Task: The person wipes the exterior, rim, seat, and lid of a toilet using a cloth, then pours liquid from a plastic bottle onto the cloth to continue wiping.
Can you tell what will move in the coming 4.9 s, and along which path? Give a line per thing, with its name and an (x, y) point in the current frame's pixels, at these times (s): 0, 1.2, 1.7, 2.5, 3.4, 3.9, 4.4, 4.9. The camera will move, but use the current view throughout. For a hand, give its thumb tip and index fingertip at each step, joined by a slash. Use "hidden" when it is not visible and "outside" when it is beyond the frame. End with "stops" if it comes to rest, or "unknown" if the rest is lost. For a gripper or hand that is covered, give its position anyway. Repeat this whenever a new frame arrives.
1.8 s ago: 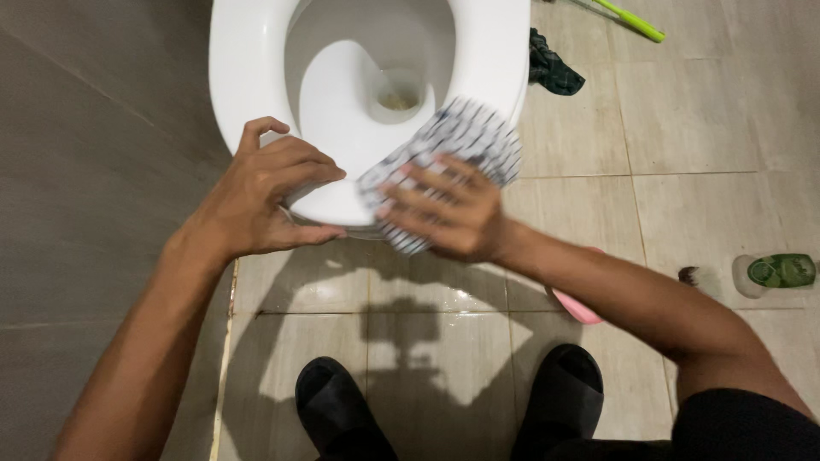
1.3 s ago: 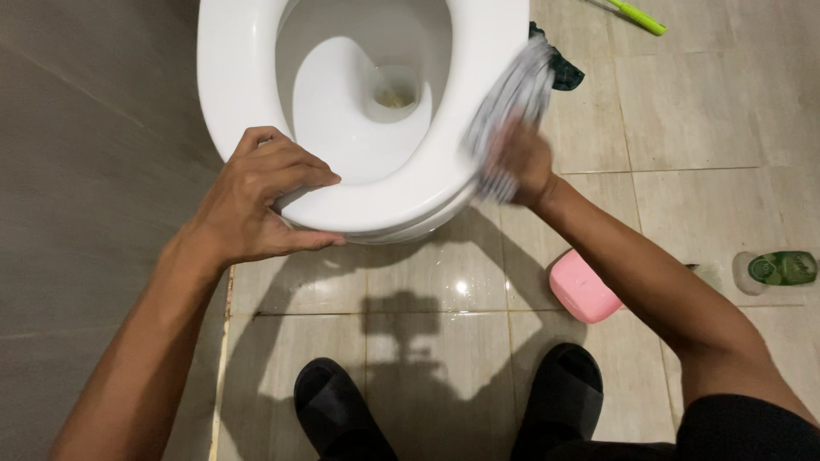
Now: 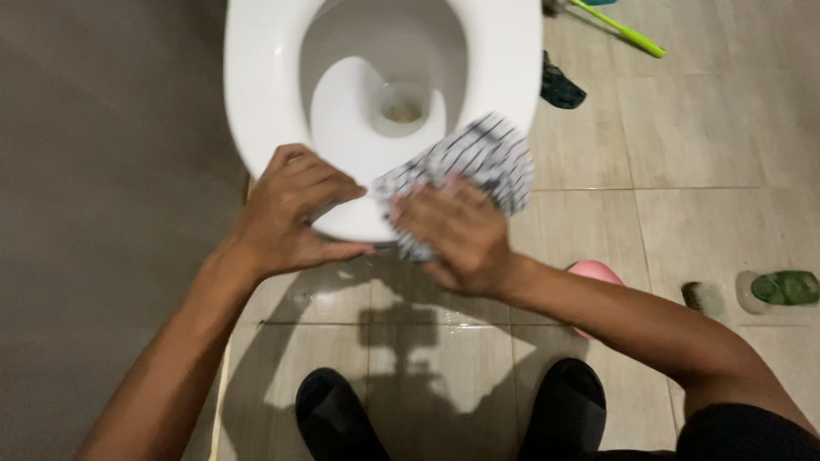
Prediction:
white checkered cloth: (459, 173) (220, 193) (284, 31) outside (274, 106) (304, 164) (336, 102) (347, 174)
left hand: (367, 256)/(358, 195) (219, 207)/(222, 176) (296, 76)/(316, 52) outside (271, 124)/(296, 118) (316, 172)/(343, 164) (352, 82)/(362, 70) (357, 181)/(353, 166)
right hand: (421, 238)/(395, 209) (423, 152)/(418, 104) (411, 176)/(408, 140) (394, 193)/(391, 147) (401, 194)/(398, 148) (402, 196)/(399, 152) (494, 209)/(490, 165) (446, 204)/(457, 163)

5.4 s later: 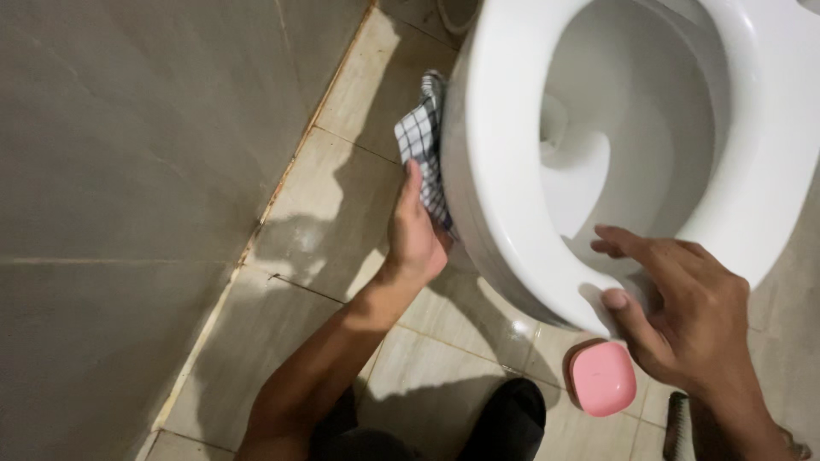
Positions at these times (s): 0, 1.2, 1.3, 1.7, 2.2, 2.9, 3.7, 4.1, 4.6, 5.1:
white checkered cloth: (423, 143) (456, 257) (450, 246) (489, 305) (474, 299) (399, 126) (393, 132) (464, 297) (433, 77) (560, 252)
left hand: (411, 165)/(448, 147) (445, 219)/(468, 205) (436, 219)/(464, 202) (466, 258)/(520, 256) (460, 245)/(485, 248) (398, 110)/(433, 100) (383, 126)/(410, 113) (431, 248)/(466, 247) (430, 154)/(444, 106) (581, 337)/(617, 292)
right hand: (599, 278)/(607, 231) (589, 266)/(597, 222) (589, 265)/(597, 221) (588, 267)/(597, 222) (604, 265)/(601, 228) (740, 242)/(669, 223) (766, 227)/(695, 183) (719, 225)/(705, 176) (727, 236)/(714, 182) outside/(764, 202)

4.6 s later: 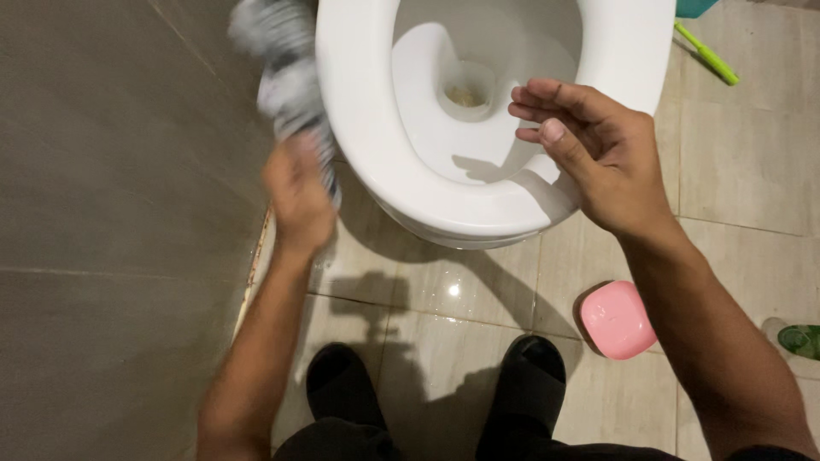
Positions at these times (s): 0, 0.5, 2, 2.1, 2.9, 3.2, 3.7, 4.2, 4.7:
white checkered cloth: (288, 79) (439, 184) (585, 122) (581, 122) hidden hidden outside outside (548, 171)
left hand: (305, 137)/(315, 100) (484, 250)/(500, 203) (420, 137)/(416, 109) (419, 138)/(415, 108) (446, 156)/(437, 115) (448, 149)/(439, 107) (451, 150)/(439, 112) (449, 148)/(439, 110) (453, 145)/(435, 124)
right hand: (547, 121)/(532, 85) (596, 123)/(549, 82) (565, 172)/(552, 127) (569, 164)/(556, 123) unknown

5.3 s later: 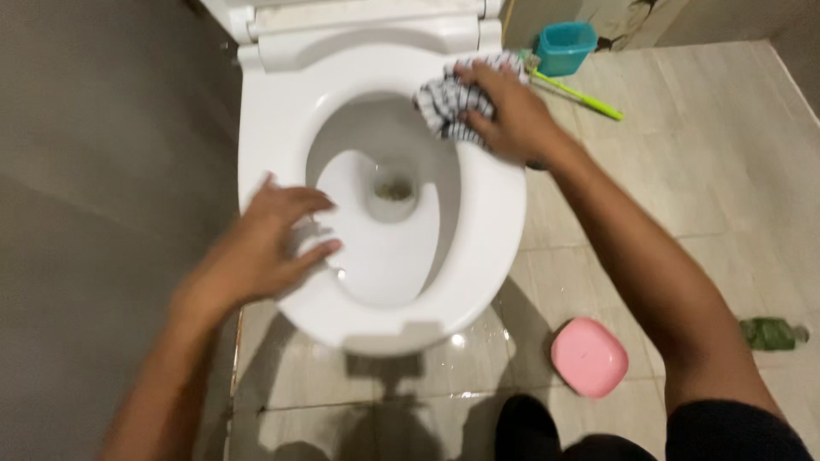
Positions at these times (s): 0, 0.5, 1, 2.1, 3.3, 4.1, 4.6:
white checkered cloth: (461, 97) (460, 124) (456, 137) (411, 130) (233, 98) (438, 71) outside
white toilet lid: (359, 10) outside outside (352, 220) stops
left hand: (332, 243)/(325, 204) outside outside (371, 375)/(335, 364) (358, 324)/(326, 317) (352, 320)/(320, 313) (350, 331)/(321, 324)
right hand: (466, 120)/(462, 76) (462, 143)/(459, 116) (467, 150)/(469, 127) (395, 160)/(386, 121) (224, 95)/(240, 89) (447, 70)/(457, 68) (349, 27)/outside

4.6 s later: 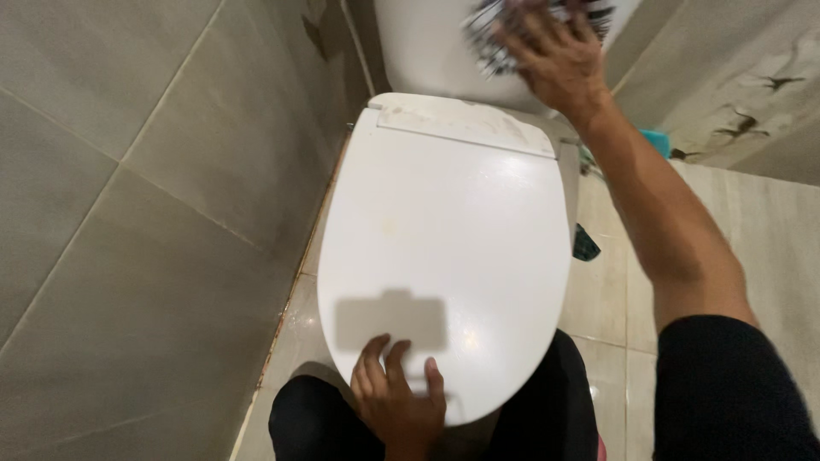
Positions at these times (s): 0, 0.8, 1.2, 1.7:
white checkered cloth: (525, 28) (427, 47) (551, 64) outside
right hand: (512, 63)/(495, 27) (438, 96)/(417, 78) (556, 108)/(523, 95) outside

